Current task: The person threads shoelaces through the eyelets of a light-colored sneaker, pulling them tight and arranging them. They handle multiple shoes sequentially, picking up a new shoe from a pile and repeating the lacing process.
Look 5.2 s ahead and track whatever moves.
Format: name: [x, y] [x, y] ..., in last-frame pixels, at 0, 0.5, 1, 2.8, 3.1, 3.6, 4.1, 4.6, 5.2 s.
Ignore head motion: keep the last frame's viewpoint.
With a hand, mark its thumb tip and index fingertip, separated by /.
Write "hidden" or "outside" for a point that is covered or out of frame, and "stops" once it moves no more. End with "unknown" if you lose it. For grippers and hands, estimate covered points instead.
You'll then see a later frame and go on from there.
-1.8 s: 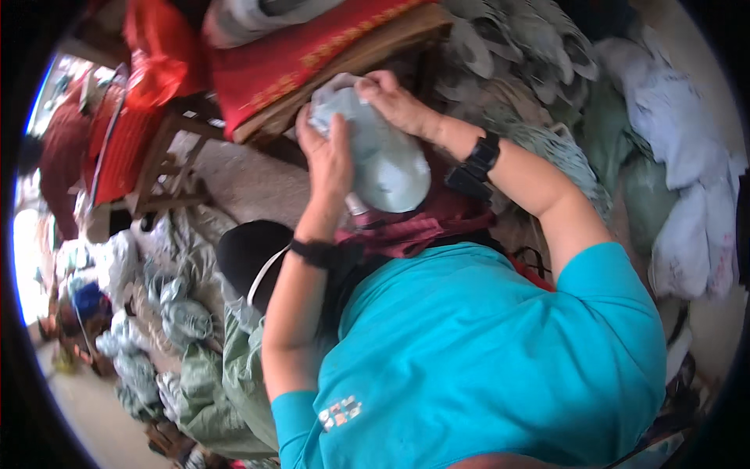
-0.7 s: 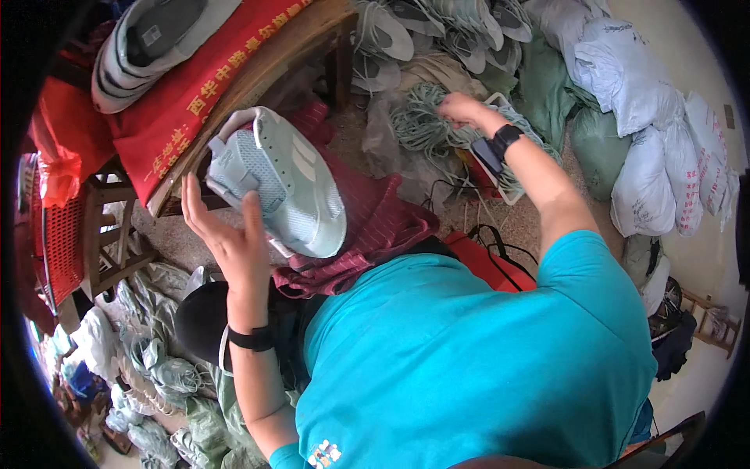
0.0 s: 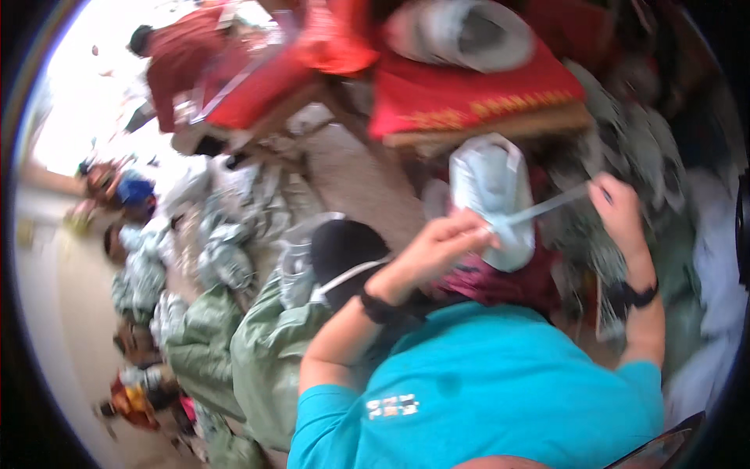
pale blue flat shoelace: [541, 209] [510, 228] [502, 244] [525, 238] [509, 213] [496, 209] [496, 212] [489, 214] [477, 215]
left hand: [487, 233]/[493, 247] [515, 242]/[516, 253] [503, 257]/[503, 259] [336, 444]/outside [469, 308]/[500, 312] [484, 222]/[489, 206] [491, 225]/[486, 211] [485, 220]/[483, 209] [453, 214]/[454, 202]
right hand: [593, 187]/[595, 187] [522, 222]/[508, 220] [508, 253]/[506, 243] [539, 243]/[531, 231] [523, 216]/[521, 211] [509, 213]/[514, 209] [508, 213]/[513, 207] [502, 216]/[502, 207] [500, 215]/[497, 205]

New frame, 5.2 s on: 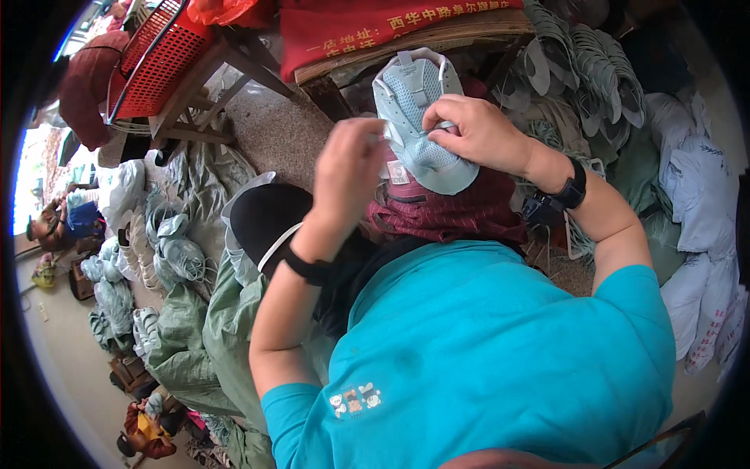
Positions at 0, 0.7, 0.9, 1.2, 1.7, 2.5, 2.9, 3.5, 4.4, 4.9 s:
light blue mesh sneaker upper: [423, 121] [433, 117] [428, 119] [428, 119] [428, 119] [428, 119] [428, 118] [433, 117] [434, 117] [440, 116]
pale blue flat shoelace: [410, 137] [376, 127] [371, 151] [405, 136] [461, 123] [435, 127] [427, 129] [437, 129] [444, 126] [449, 123]
left hand: [380, 140]/[378, 127] [205, 159]/[204, 154] [152, 251]/[155, 251] [171, 210]/[178, 205] [386, 128]/[395, 120] [406, 133]/[407, 146] [414, 134]/[405, 132] [400, 141]/[404, 122] [418, 124]/[406, 122] [428, 98]/[425, 95]
right hand: [438, 134]/[432, 124] [473, 134]/[469, 128] [495, 137]/[495, 137] [536, 117]/[529, 117] [626, 145]/[622, 141] [457, 122]/[463, 128] [452, 128]/[450, 119] [465, 121]/[446, 103] [468, 122]/[451, 105] [470, 121]/[452, 98]

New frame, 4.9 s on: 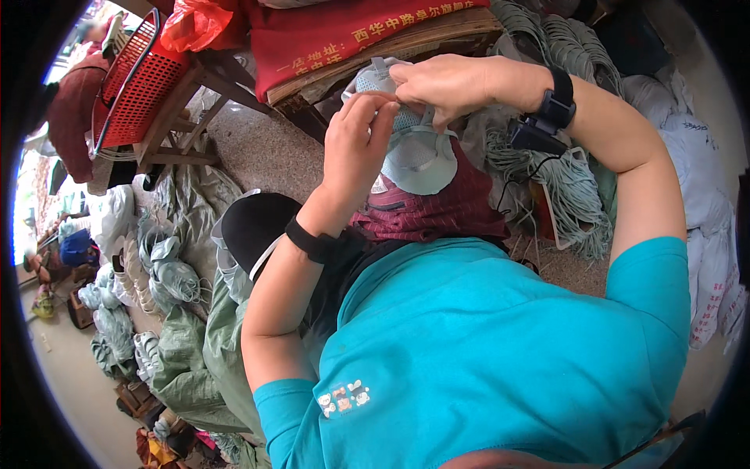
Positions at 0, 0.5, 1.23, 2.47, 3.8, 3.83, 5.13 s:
light blue mesh sneaker upper: [408, 125] [407, 125] [400, 125] [375, 140] [390, 124] [389, 125] [397, 126]
pale blue flat shoelace: [420, 130] [421, 130] [401, 115] [436, 141] [337, 136] [337, 136] [303, 142]
left hand: [395, 108]/[393, 106] [400, 120]/[397, 114] [387, 99]/[390, 95] [447, 260]/[427, 300] [218, 149]/[220, 162] [222, 156]/[220, 166] [91, 213]/[101, 224]
right hand: [441, 125]/[422, 105] [425, 123]/[429, 109] [402, 83]/[399, 92] unknown

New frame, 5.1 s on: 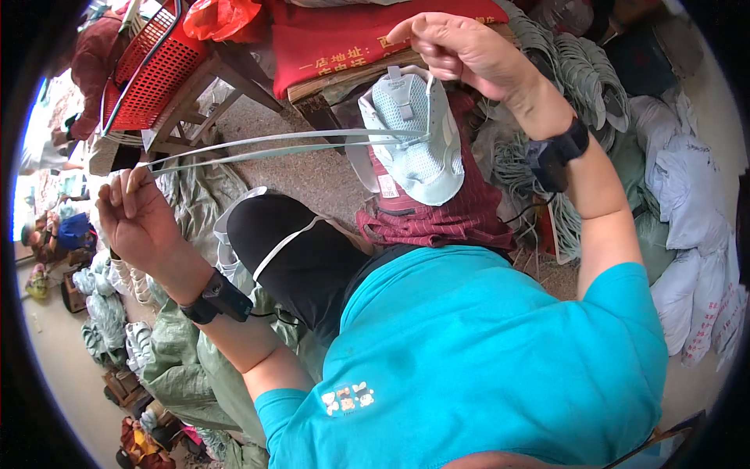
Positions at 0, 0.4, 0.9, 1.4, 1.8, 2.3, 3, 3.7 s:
pale blue flat shoelace: [328, 141] [303, 135] [412, 134] [415, 134] [416, 135] [410, 141] [415, 139] [413, 136]
left hand: [98, 194]/[108, 206] [70, 211]/[74, 210] [157, 193]/[158, 185] [373, 144]/[386, 146] [384, 145]/[393, 163] [386, 143]/[384, 163] [380, 148]/[382, 126] [393, 115]/[397, 130]
right hand: [420, 25]/[391, 40] [349, 78]/[337, 90] [625, 114]/[622, 109] [446, 116]/[441, 120] [440, 124]/[442, 131] [440, 128]/[446, 124] [451, 123]/[435, 108] [415, 109]/[418, 116]

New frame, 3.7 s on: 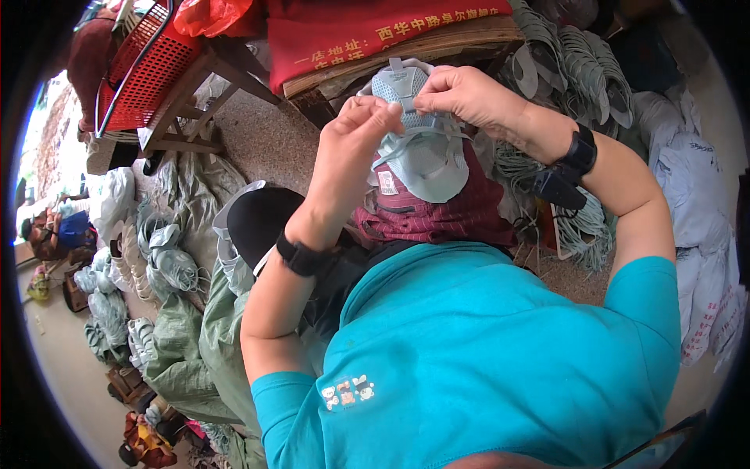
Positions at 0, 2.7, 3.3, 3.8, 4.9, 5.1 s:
pale blue flat shoelace: [415, 132] [392, 121] [401, 122] [411, 123] stops
left hand: [394, 111]/[398, 127] [185, 147]/[211, 146] [154, 174]/[167, 161] [361, 122]/[375, 126] [374, 125]/[380, 106] [372, 129]/[379, 110]
right hand: [416, 104]/[420, 111] [461, 113]/[455, 106] [603, 56]/[598, 55] [445, 107]/[447, 112] [458, 104]/[446, 90] [455, 109]/[447, 90]

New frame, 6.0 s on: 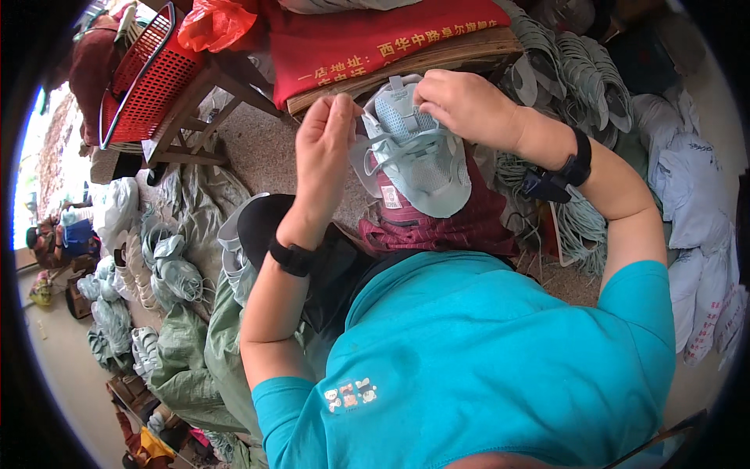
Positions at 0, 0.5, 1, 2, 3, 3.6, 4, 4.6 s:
light blue mesh sneaker upper: [418, 144] [421, 145] [422, 145] [421, 146] [416, 138] [423, 133] [413, 120] [421, 134]
pale blue flat shoelace: [404, 148] [410, 140] [409, 134] [416, 136] [404, 153] [411, 145] [390, 146] [424, 142]
left hand: [349, 100]/[361, 110] [393, 138]/[386, 127] [398, 132]/[386, 121] [400, 134]/[388, 125] [376, 151]/[371, 145] [394, 146]/[389, 143] [401, 141]/[401, 128] [394, 142]/[394, 125]
right hand: [425, 112]/[425, 107] [424, 118]/[422, 112] [418, 114]/[406, 98] [425, 117]/[416, 104] [367, 238]/[365, 230] [378, 256]/[380, 248] [410, 170]/[410, 156] [457, 99]/[458, 92]

